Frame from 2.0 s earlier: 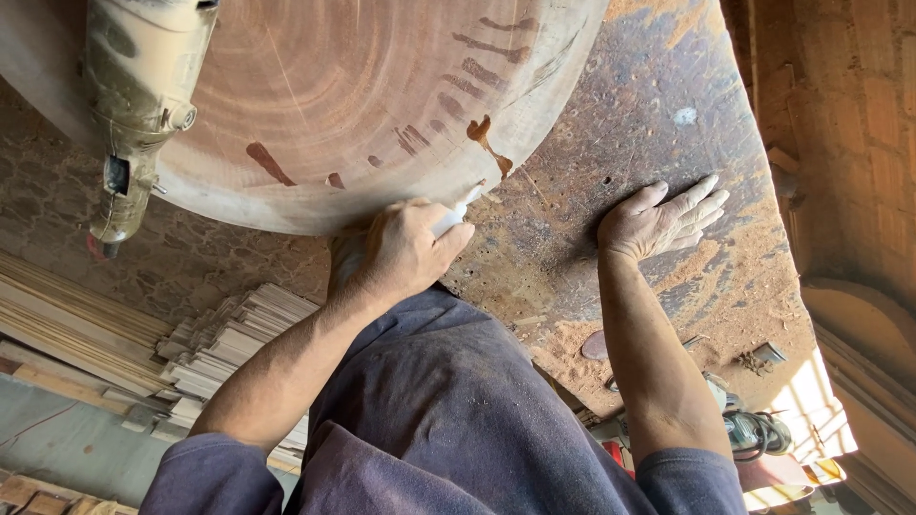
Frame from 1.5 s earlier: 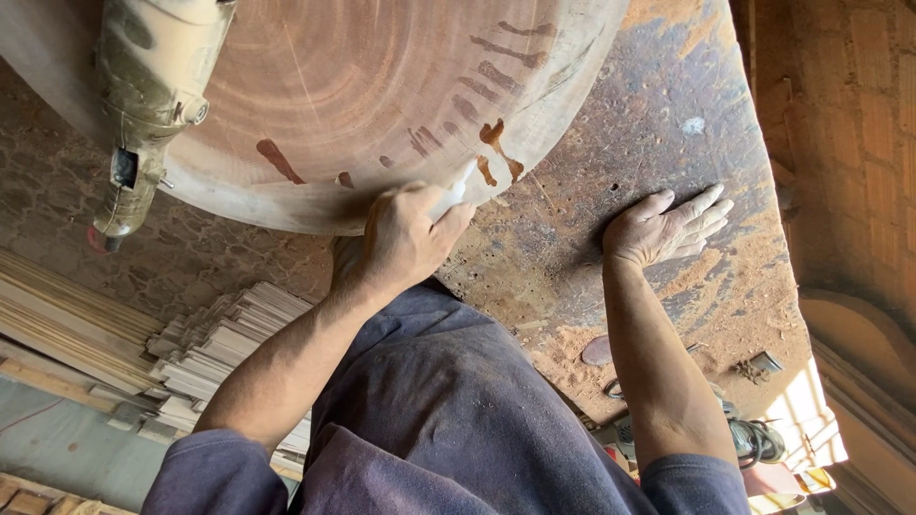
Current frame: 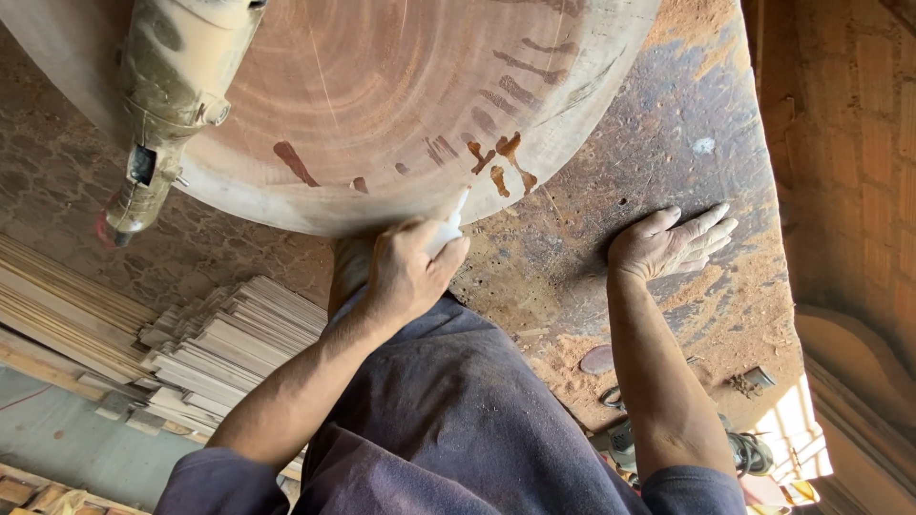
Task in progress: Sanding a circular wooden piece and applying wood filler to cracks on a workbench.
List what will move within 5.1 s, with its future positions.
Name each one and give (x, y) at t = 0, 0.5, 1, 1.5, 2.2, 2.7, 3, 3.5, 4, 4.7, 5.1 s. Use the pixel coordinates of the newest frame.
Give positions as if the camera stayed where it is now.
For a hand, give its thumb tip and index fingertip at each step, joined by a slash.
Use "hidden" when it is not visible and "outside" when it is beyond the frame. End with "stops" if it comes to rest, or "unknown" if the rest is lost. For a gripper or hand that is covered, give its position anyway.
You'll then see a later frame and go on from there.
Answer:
small white glue bottle: (448, 229) (446, 217) (408, 236) (395, 229) (437, 185) (427, 260) (432, 261) (453, 242) (480, 202) (486, 174) (549, 133)
left hand: (467, 229)/(457, 242) (463, 221)/(457, 231) (423, 243)/(417, 249) (411, 235)/(396, 238) (447, 201)/(429, 226) (435, 264)/(423, 271) (442, 266)/(421, 281) (470, 254)/(448, 258) (489, 210)/(477, 222) (501, 184)/(484, 194) (569, 140)/(547, 147)

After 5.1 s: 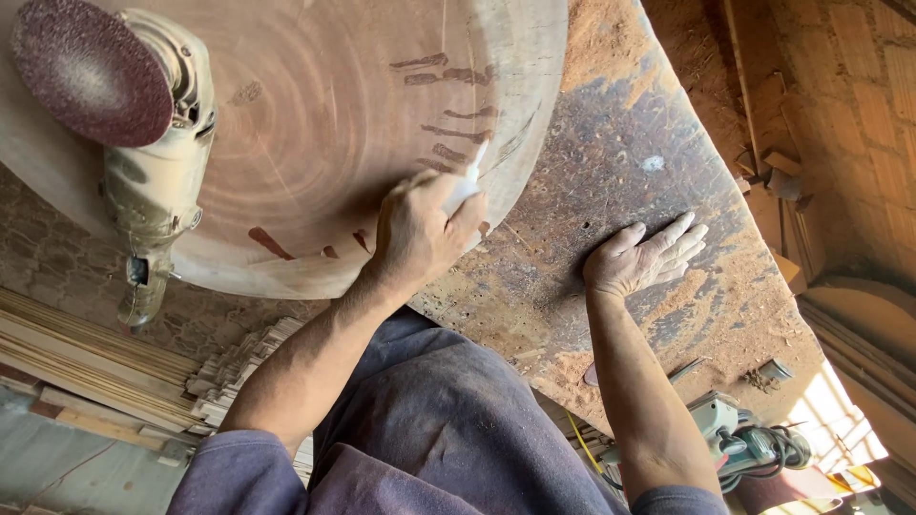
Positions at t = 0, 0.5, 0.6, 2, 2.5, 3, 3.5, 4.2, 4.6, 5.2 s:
small white glue bottle: (462, 187) (467, 159) (460, 137) (527, 108) (519, 106) (526, 120) (516, 85) (522, 74) (525, 73) (480, 29)
left hand: (478, 193)/(466, 198) (481, 163)/(464, 183) (476, 142)/(463, 161) (540, 118)/(511, 133) (542, 121)/(507, 133) (547, 135)/(509, 146) (533, 100)/(495, 119) (546, 90)/(501, 110) (543, 85)/(508, 106) (504, 35)/(478, 73)
right hand: (638, 224)/(691, 213) (635, 227)/(690, 215) (637, 223)/(691, 212) (617, 224)/(671, 213) (615, 225)/(669, 216) (613, 228)/(667, 216) (612, 228)/(665, 216) (612, 226)/(665, 214) (616, 225)/(670, 215) (624, 228)/(679, 215)

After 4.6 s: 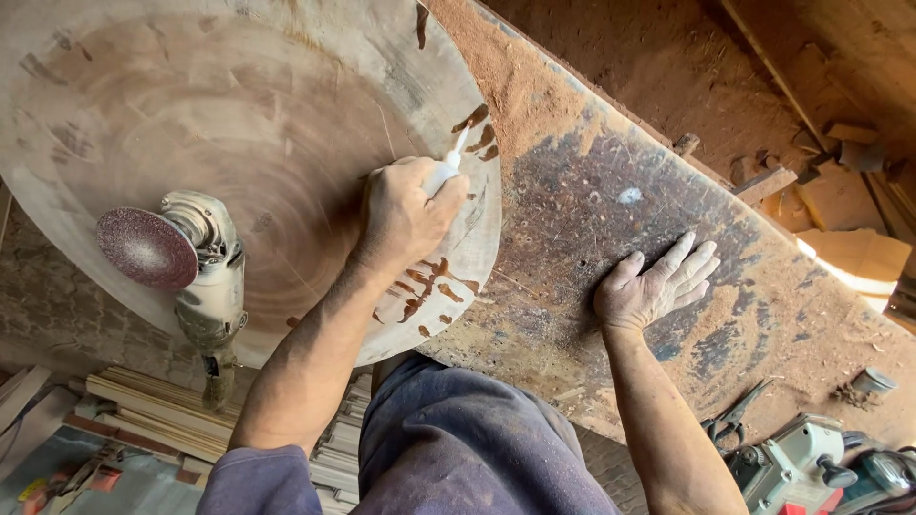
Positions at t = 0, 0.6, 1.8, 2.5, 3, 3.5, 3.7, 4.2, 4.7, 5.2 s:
small white glue bottle: (442, 172) (385, 155) (394, 157) (331, 398) (313, 414) (352, 386) (357, 375) (355, 385) (350, 365) (351, 378)
left hand: (460, 178)/(438, 201) (405, 154)/(399, 186) (411, 162)/(411, 181) (344, 396)/(347, 402) (323, 414)/(328, 414) (360, 387)/(364, 382) (364, 379)/(373, 377) (361, 391)/(373, 383) (358, 366)/(370, 371) (364, 382)/(367, 381)
right hand: (632, 252)/(689, 233) (642, 254)/(700, 232) (682, 228)/(741, 200) (664, 257)/(701, 250) (558, 348)/(568, 352) (481, 373)/(495, 380) (481, 371)/(496, 383) (511, 377)/(524, 371) (476, 371)/(489, 360) (423, 396)/(431, 371)

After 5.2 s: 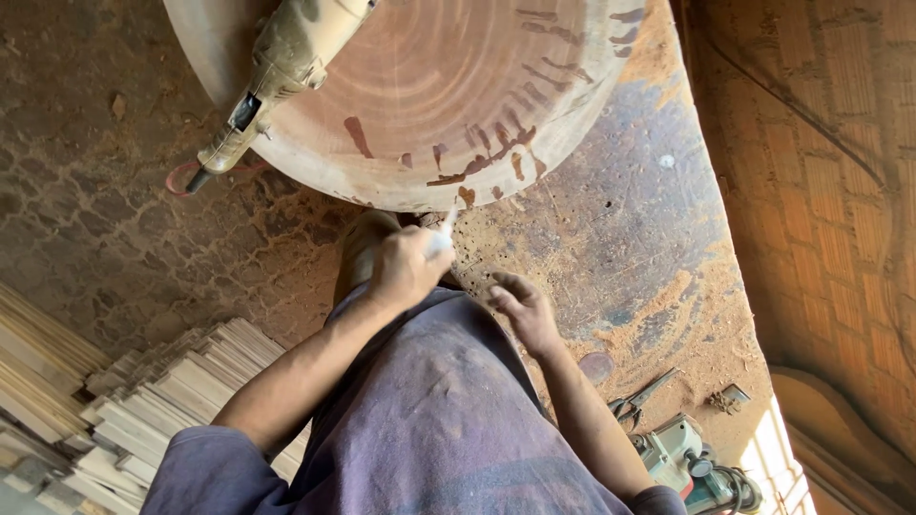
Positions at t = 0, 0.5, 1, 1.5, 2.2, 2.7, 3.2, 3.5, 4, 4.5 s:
small white glue bottle: (441, 240) (579, 247) (613, 230) (613, 230) (613, 230) (613, 230) (613, 230) (613, 230) (648, 89) outside
angle grinder with sanding pad: (298, 46) (298, 46) outside outside outside outside (382, 10) (393, 56) (410, 46) outside
left hand: (450, 250)/(439, 257) (472, 244)/(462, 227) (287, 99)/(274, 82) (108, 117)/(176, 108) (138, 58)/(167, 49) (237, 66)/(233, 58) (282, 3)/(275, 4) (290, 41)/(279, 41) (312, 18)/(306, 16) outside
right hand: (493, 290)/(495, 276) (569, 252)/(590, 242) (582, 271)/(577, 275) outside outside outside (522, 179)/(526, 187) (600, 224)/(613, 255) (620, 99)/(657, 92) outside

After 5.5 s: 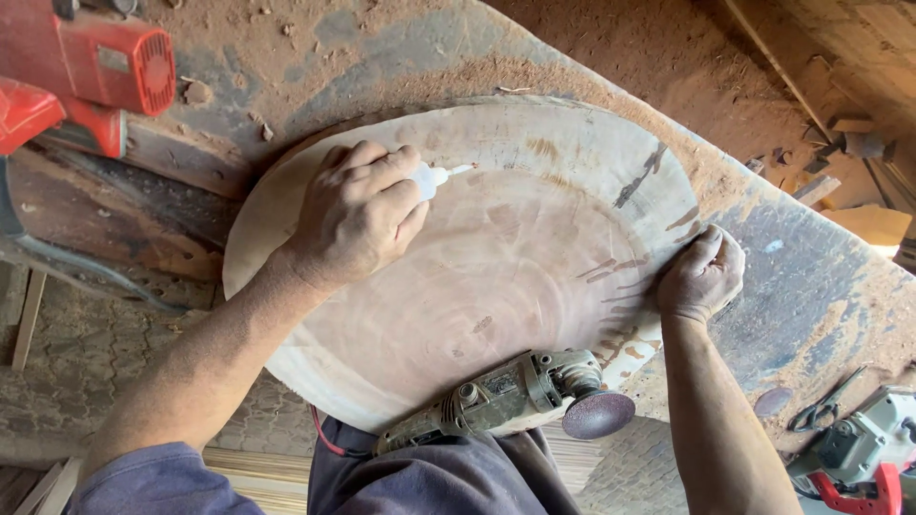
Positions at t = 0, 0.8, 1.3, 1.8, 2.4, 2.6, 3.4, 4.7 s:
small white glue bottle: (428, 179) (475, 157) (467, 133) (510, 162) (538, 205) (488, 218) (342, 204) hidden
left hand: (420, 191)/(412, 191) (464, 167)/(435, 183) (460, 143)/(441, 155) (493, 166)/(476, 182) (522, 212)/(514, 220) (482, 224)/(470, 234) (345, 213)/(331, 219) unknown
right hand: (711, 234)/(703, 236) (708, 237)/(698, 235) (709, 237)/(696, 236) (709, 233)/(704, 228) (695, 234)/(690, 229) (694, 229)/(689, 228) (705, 229)/(689, 229) (704, 274)/(724, 255)

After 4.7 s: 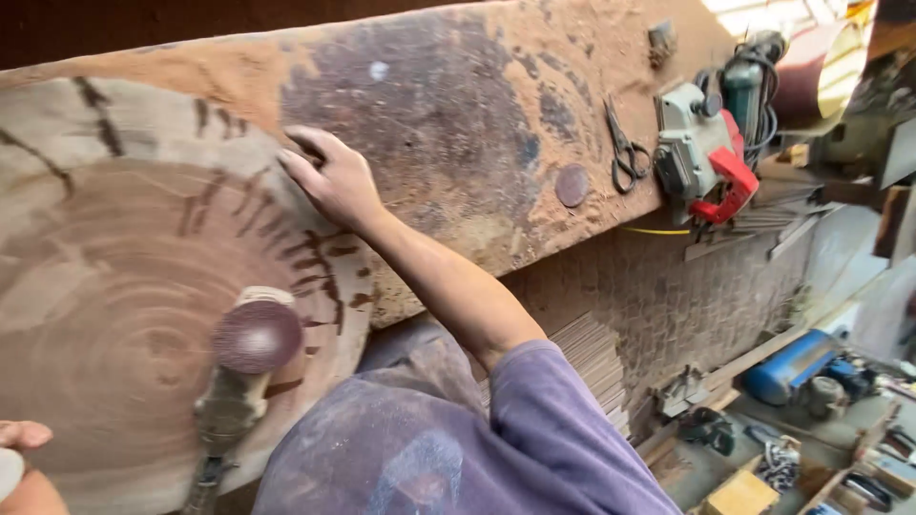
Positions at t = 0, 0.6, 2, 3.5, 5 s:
small white glue bottle: hidden (267, 405) (36, 453) outside outside
loose purple sanding disc: (572, 185) (572, 185) (564, 145) outside (33, 449)
right hand: (295, 153)/(305, 125) (539, 167)/(555, 178) (568, 184)/(577, 144) outside (96, 443)/(30, 441)

